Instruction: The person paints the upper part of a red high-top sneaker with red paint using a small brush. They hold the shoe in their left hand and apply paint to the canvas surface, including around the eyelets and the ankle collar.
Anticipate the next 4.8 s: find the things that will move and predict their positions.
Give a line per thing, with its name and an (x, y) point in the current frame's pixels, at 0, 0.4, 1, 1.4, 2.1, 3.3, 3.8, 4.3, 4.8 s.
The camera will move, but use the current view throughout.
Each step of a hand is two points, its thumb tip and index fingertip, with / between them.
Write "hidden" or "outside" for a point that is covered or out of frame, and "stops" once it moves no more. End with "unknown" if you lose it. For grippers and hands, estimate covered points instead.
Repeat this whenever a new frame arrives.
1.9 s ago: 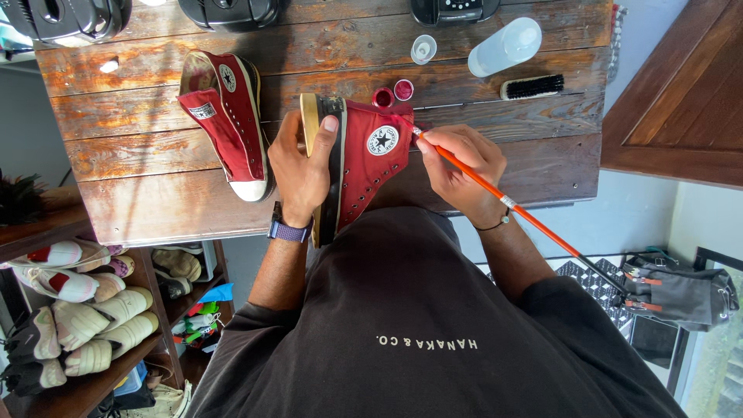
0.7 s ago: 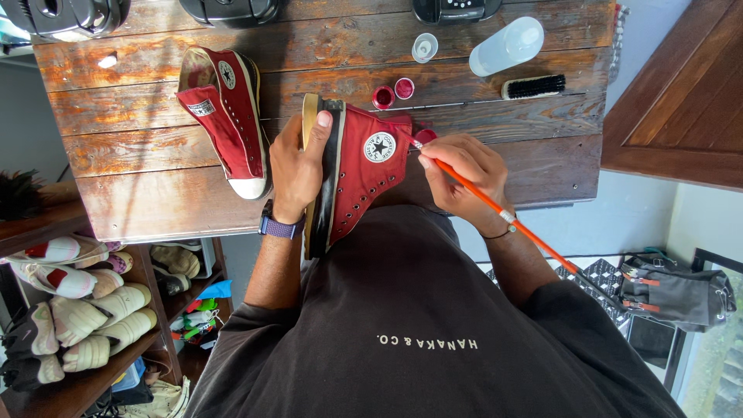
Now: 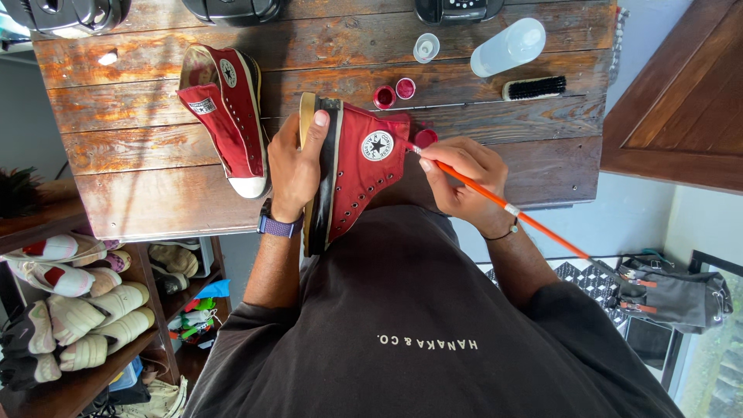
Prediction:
red high-top sneaker: (349, 167) (350, 153) (353, 146) (351, 145) (355, 142) (356, 142) (358, 144) stops
long orange paintbrush: (511, 210) (557, 179) (484, 170) (500, 180) (498, 199) (503, 197) (504, 193) (522, 181) (521, 189)
left hand: (323, 113)/(314, 145) (315, 95)/(322, 120) (312, 84)/(329, 103) (300, 88)/(321, 87) (299, 96)/(320, 98) (301, 98)/(323, 113) (304, 100)/(325, 117) (313, 101)/(329, 123) (312, 100)/(327, 127)
right hand: (422, 158)/(419, 155) (461, 142)/(459, 139) (441, 152)/(438, 148) (449, 158)/(448, 156) (424, 138)/(420, 135) (423, 139)/(417, 137) (430, 125)/(425, 123) (438, 117)/(431, 119) (439, 118)/(433, 118)

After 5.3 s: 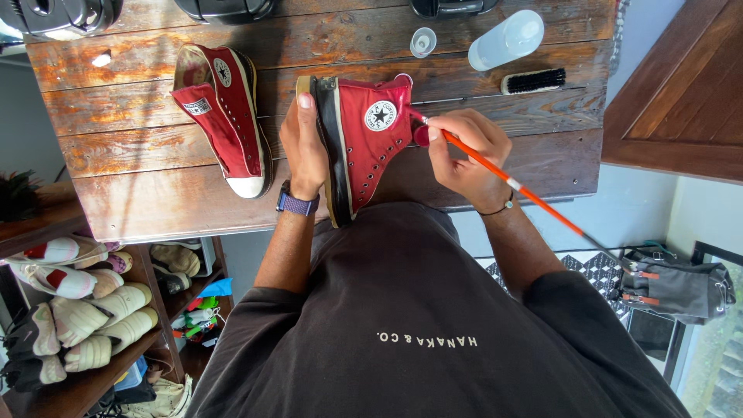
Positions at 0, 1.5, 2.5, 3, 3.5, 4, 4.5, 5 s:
long orange paintbrush: (517, 187) (507, 176) (476, 186) (481, 188) (478, 194) (474, 202) (470, 195) (478, 197)
left hand: (301, 99)/(321, 118) (295, 103)/(314, 103) (297, 106)/(316, 104) (297, 106)/(317, 107) (295, 107)/(314, 105) (295, 106)/(314, 104) (296, 105)/(315, 105) (293, 106)/(309, 100)
right hand: (432, 124)/(427, 124) (445, 150)/(442, 149) (418, 124)/(411, 117) (418, 128)/(410, 123) (417, 136)/(409, 133) stops

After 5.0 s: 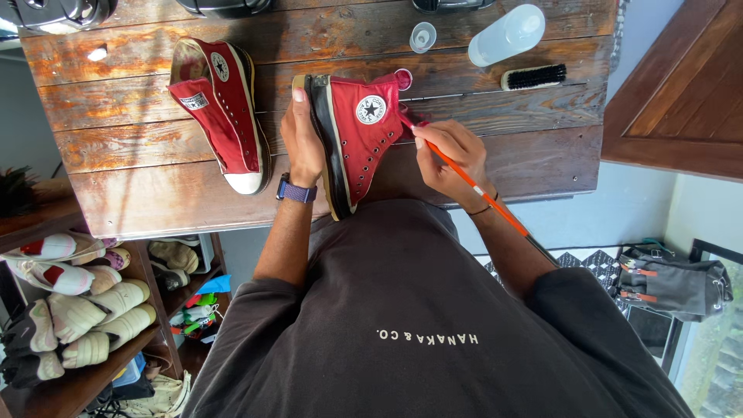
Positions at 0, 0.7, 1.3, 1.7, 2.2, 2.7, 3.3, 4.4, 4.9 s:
long orange paintbrush: (479, 192) (535, 139) (509, 144) (542, 155) (480, 162) (483, 159) (475, 165) (485, 165) (473, 179)
left hand: (292, 99)/(309, 93) (280, 66)/(287, 58) (296, 78)/(297, 72) (296, 80)/(297, 72) (305, 76)/(308, 67) (305, 76)/(307, 66) (306, 77)/(310, 69) (310, 78)/(325, 64) (309, 79)/(320, 65)
right hand: (419, 135)/(414, 130) (458, 124)/(452, 123) (446, 134)/(443, 138) (467, 129)/(459, 126) (398, 128)/(393, 124) (405, 128)/(400, 123) (398, 134)/(393, 128) (419, 123)/(413, 119) (405, 140)/(397, 135)

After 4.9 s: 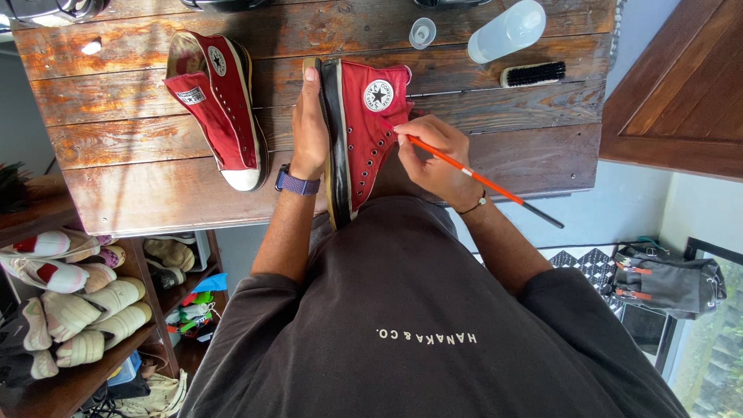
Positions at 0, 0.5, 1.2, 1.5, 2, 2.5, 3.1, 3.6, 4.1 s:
long orange paintbrush: (472, 174) (484, 164) (492, 158) (494, 158) (504, 139) (550, 133) (512, 134) (551, 143) (481, 189)
left hand: (307, 72)/(318, 59) (308, 73)/(321, 59) (307, 72)/(320, 57) (307, 72)/(321, 57) (311, 73)/(335, 60) (307, 71)/(311, 58) (303, 75)/(304, 61) (307, 78)/(310, 66) (323, 63)/(333, 60)
right hand: (404, 134)/(396, 130) (418, 121)/(411, 117) (416, 122)/(410, 119) (426, 116)/(419, 113) (432, 89)/(427, 85) (471, 113)/(471, 113) (451, 128)/(454, 132) (477, 123)/(471, 121) (403, 130)/(397, 124)

